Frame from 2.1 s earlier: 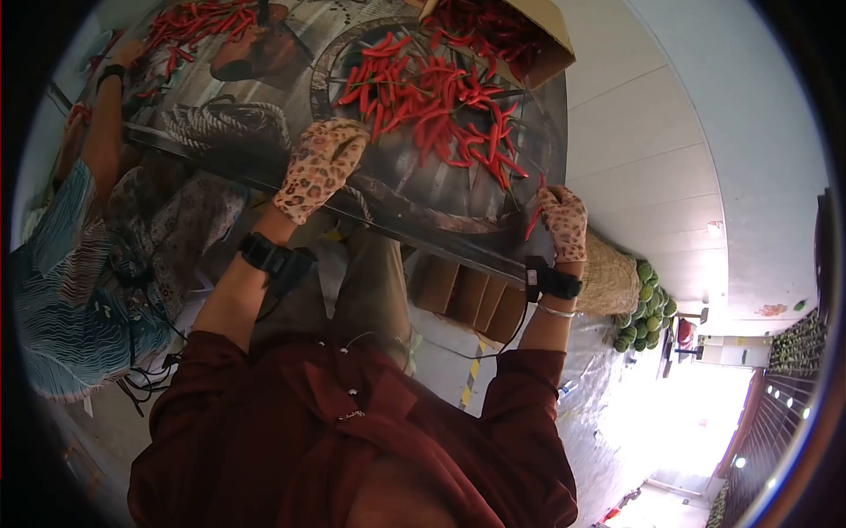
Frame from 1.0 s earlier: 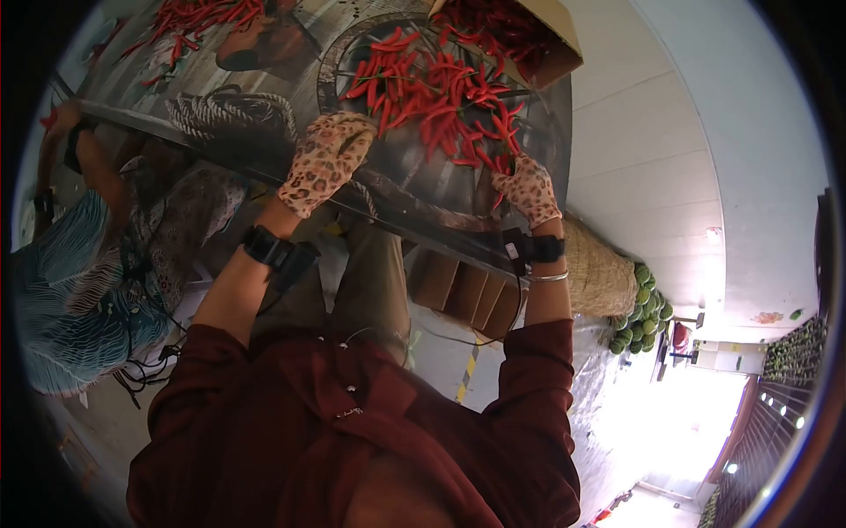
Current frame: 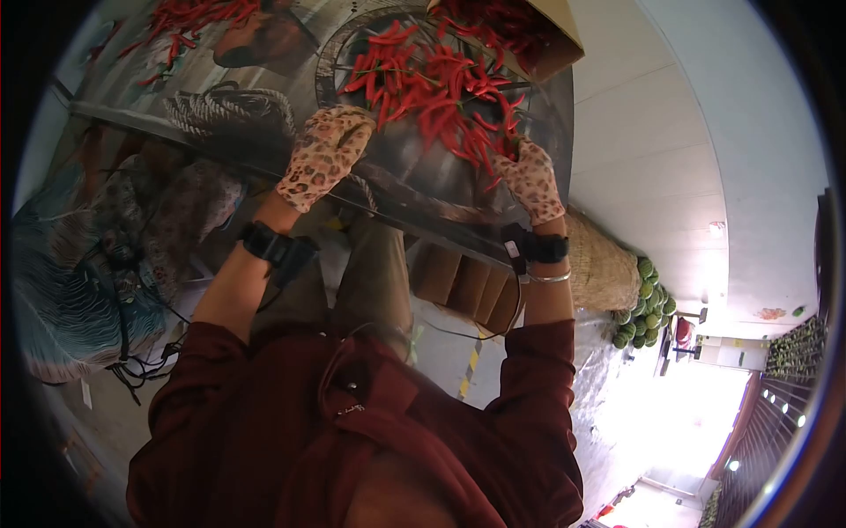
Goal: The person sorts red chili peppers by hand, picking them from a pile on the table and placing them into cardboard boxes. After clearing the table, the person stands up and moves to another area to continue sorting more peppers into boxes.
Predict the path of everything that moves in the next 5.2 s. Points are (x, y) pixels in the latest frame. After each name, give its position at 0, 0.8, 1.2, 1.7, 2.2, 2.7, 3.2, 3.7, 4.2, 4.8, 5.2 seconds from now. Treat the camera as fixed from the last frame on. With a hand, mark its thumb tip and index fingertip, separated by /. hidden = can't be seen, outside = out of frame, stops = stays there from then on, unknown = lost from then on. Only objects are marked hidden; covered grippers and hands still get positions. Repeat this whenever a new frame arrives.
bunch of red chili peppers: (509, 154) (507, 158) (528, 167) (538, 207) (553, 319) (508, 289) hidden hidden hidden hidden hidden
left hand: (356, 144)/(367, 123) (357, 140)/(368, 123) (350, 141)/(362, 121) (346, 143)/(364, 124) (334, 133)/(348, 116) (355, 135)/(367, 123) (344, 141)/(368, 121) (380, 132)/(374, 86) (437, 141)/(443, 64) (425, 25)/(407, 6) (428, 40)/(411, 8)
right hand: (495, 157)/(505, 138) (495, 161)/(499, 154) (535, 167)/(525, 166) (549, 209)/(538, 202) (552, 322)/(549, 315) (501, 291)/(508, 293) (513, 290)/(510, 292) (424, 286)/(419, 278) (317, 264)/(306, 263) (300, 228)/(299, 228) (305, 220)/(290, 217)

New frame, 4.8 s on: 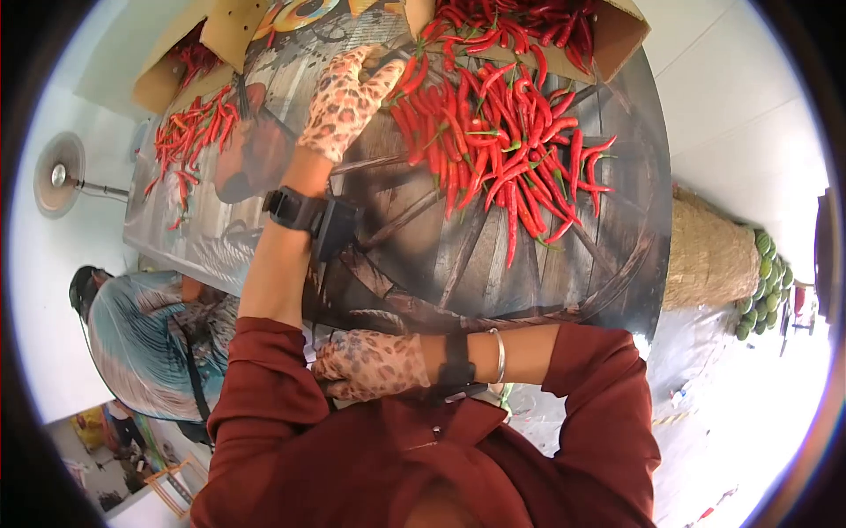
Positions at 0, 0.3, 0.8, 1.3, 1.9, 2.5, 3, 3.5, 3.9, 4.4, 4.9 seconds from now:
bunch of red chili peppers: hidden hidden hidden hidden (342, 90) (302, 77) (285, 118) (343, 113) (390, 110) stops
left hand: (403, 75)/(376, 51) (428, 81)/(392, 44) (407, 92)/(394, 56) (367, 100)/(371, 60) (354, 71)/(363, 59) (322, 61)/(328, 57) (284, 105)/(298, 102) (360, 128)/(357, 111) (418, 131)/(395, 92) (391, 149)/(377, 101) (383, 146)/(378, 114)
right hand: (333, 387)/(334, 385) (335, 380)/(320, 381) (327, 377)/(316, 369) (324, 329)/(318, 326) (318, 307)/(320, 321) (324, 294)/(320, 308) (317, 289)/(313, 303) (319, 288)/(316, 301) (335, 267)/(326, 281) (336, 271)/(326, 276) (335, 275)/(327, 282)

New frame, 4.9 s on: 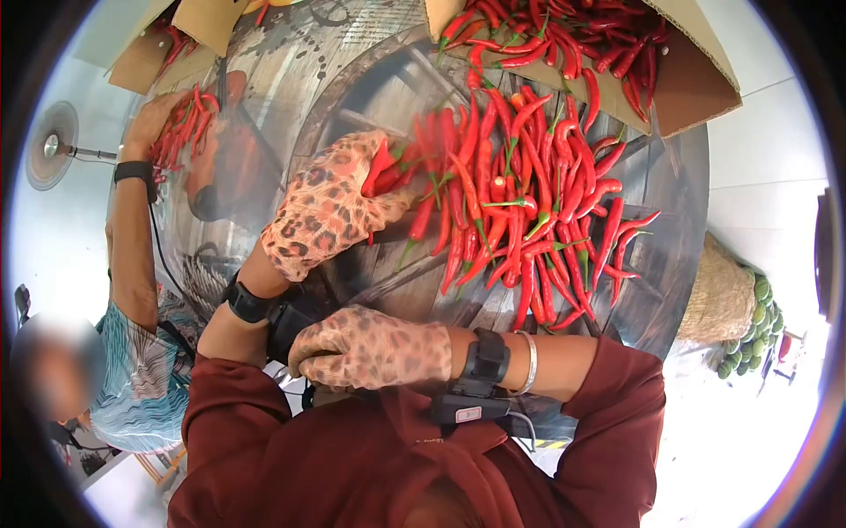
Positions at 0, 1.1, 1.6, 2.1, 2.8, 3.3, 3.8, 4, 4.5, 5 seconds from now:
bunch of red chili peppers: (383, 169) (387, 177) (400, 203) (398, 202) (393, 193) (375, 198) (346, 151) (399, 117) (428, 131) (386, 120)
left hand: (371, 233)/(368, 176) (391, 195)/(395, 177) (363, 237)/(373, 197) (363, 240)/(374, 198) (366, 228)/(377, 184) (398, 216)/(410, 179) (388, 154)/(374, 136) (428, 129)/(405, 104) (440, 153)/(419, 89) (389, 108)/(396, 93)
right hand: (313, 373)/(304, 372) (317, 379)/(308, 379) (324, 391)/(312, 389) (322, 390)/(313, 391) (319, 383)/(308, 383) (317, 379)/(308, 381) (313, 383)/(310, 388) (314, 386)/(311, 390) (315, 383)/(310, 393) (310, 389)/(310, 392)

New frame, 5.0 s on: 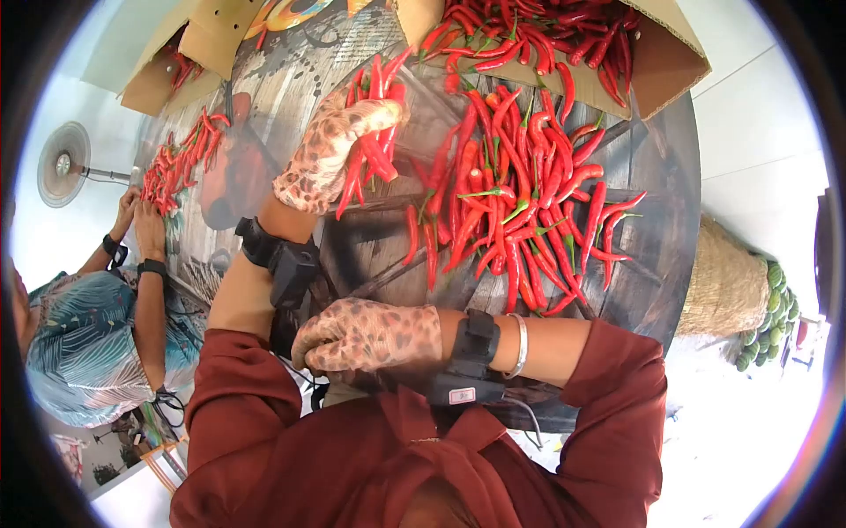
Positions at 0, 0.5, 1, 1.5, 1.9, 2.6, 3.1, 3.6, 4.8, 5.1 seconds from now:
bunch of red chili peppers: (375, 125) (348, 144) (349, 141) (349, 148) (343, 128) (347, 144) (347, 143) (406, 177) (428, 241) (566, 355)
single red chili pepper: hidden hidden (396, 182) (585, 307) (672, 451) hidden hidden hidden hidden hidden
left hand: (376, 114)/(384, 101) (349, 121)/(365, 107) (342, 128)/(369, 119) (344, 119)/(365, 110) (345, 101)/(358, 86) (345, 112)/(364, 102) (340, 124)/(364, 109) (418, 174)/(426, 164) (382, 142)/(404, 110) (345, 110)/(387, 94)
right hand: (310, 364)/(311, 372) (322, 362)/(306, 352) (427, 230)/(405, 205) (645, 365)/(637, 338) (666, 491)/(675, 476) (670, 443)/(674, 427) (536, 342)/(535, 310) (396, 243)/(386, 192) (397, 258)/(397, 238) (544, 369)/(547, 343)

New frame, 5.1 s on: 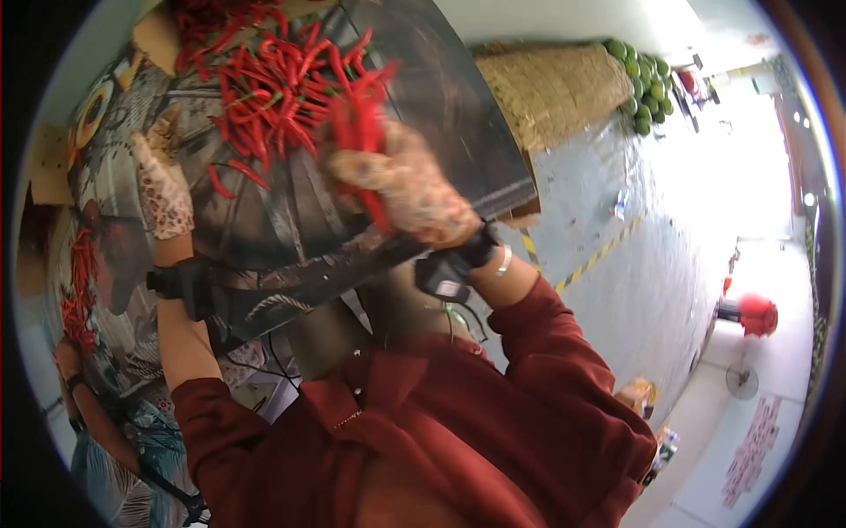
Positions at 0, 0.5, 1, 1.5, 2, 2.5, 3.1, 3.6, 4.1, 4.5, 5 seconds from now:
bunch of red chili peppers: (361, 139) (542, 241) (531, 238) (536, 212) hidden hidden hidden hidden hidden hidden hidden
bunch of red chili peppers: hidden hidden hidden hidden hidden hidden (370, 77) (338, 62) (319, 56) (325, 57) (343, 65)
left hand: (146, 135)/(167, 111) (146, 128)/(165, 110) (153, 135)/(165, 115) (141, 132)/(163, 115) (164, 150)/(166, 123) (165, 147)/(158, 126) (174, 143)/(166, 116) (178, 139)/(169, 113) (176, 137)/(169, 111) (179, 146)/(168, 120) (178, 143)/(170, 117)
right hand: (349, 156)/(345, 146) (526, 255)/(530, 243) (521, 259)/(523, 238) (524, 213)/(535, 202) (535, 176)/(535, 170) (435, 86)/(430, 80) (377, 61)/(369, 46) (343, 64)/(329, 45) (329, 64)/(310, 46) (341, 59)/(307, 35) (348, 71)/(327, 45)

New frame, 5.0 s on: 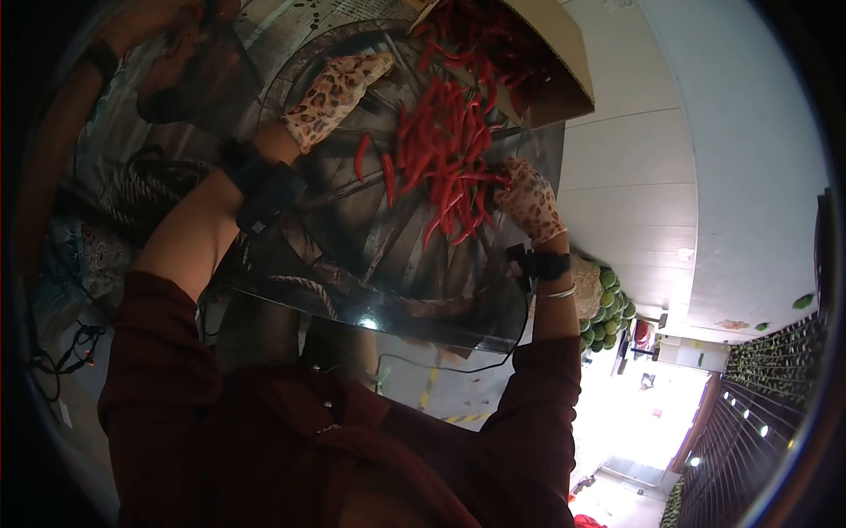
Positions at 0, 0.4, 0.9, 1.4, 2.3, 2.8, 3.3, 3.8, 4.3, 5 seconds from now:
bunch of red chili peppers: (500, 182) (518, 201) (486, 206) (459, 201) (500, 184) (541, 226) (564, 275) (542, 390) (464, 348) hidden
left hand: (363, 85)/(383, 61) (375, 80)/(391, 61) (372, 81)/(389, 57) (371, 84)/(399, 64) (371, 84)/(393, 65) (365, 83)/(386, 65) (346, 72)/(374, 55) (336, 65)/(369, 48) (341, 67)/(363, 47) (360, 50)/(370, 49)
right hand: (500, 190)/(505, 158) (511, 211)/(513, 196) (487, 236)/(497, 209) (467, 270)/(473, 230) (497, 205)/(512, 178) (527, 233)/(526, 223) (552, 285)/(550, 273) (533, 393)/(539, 378) (458, 345)/(457, 340) (436, 343)/(434, 340)

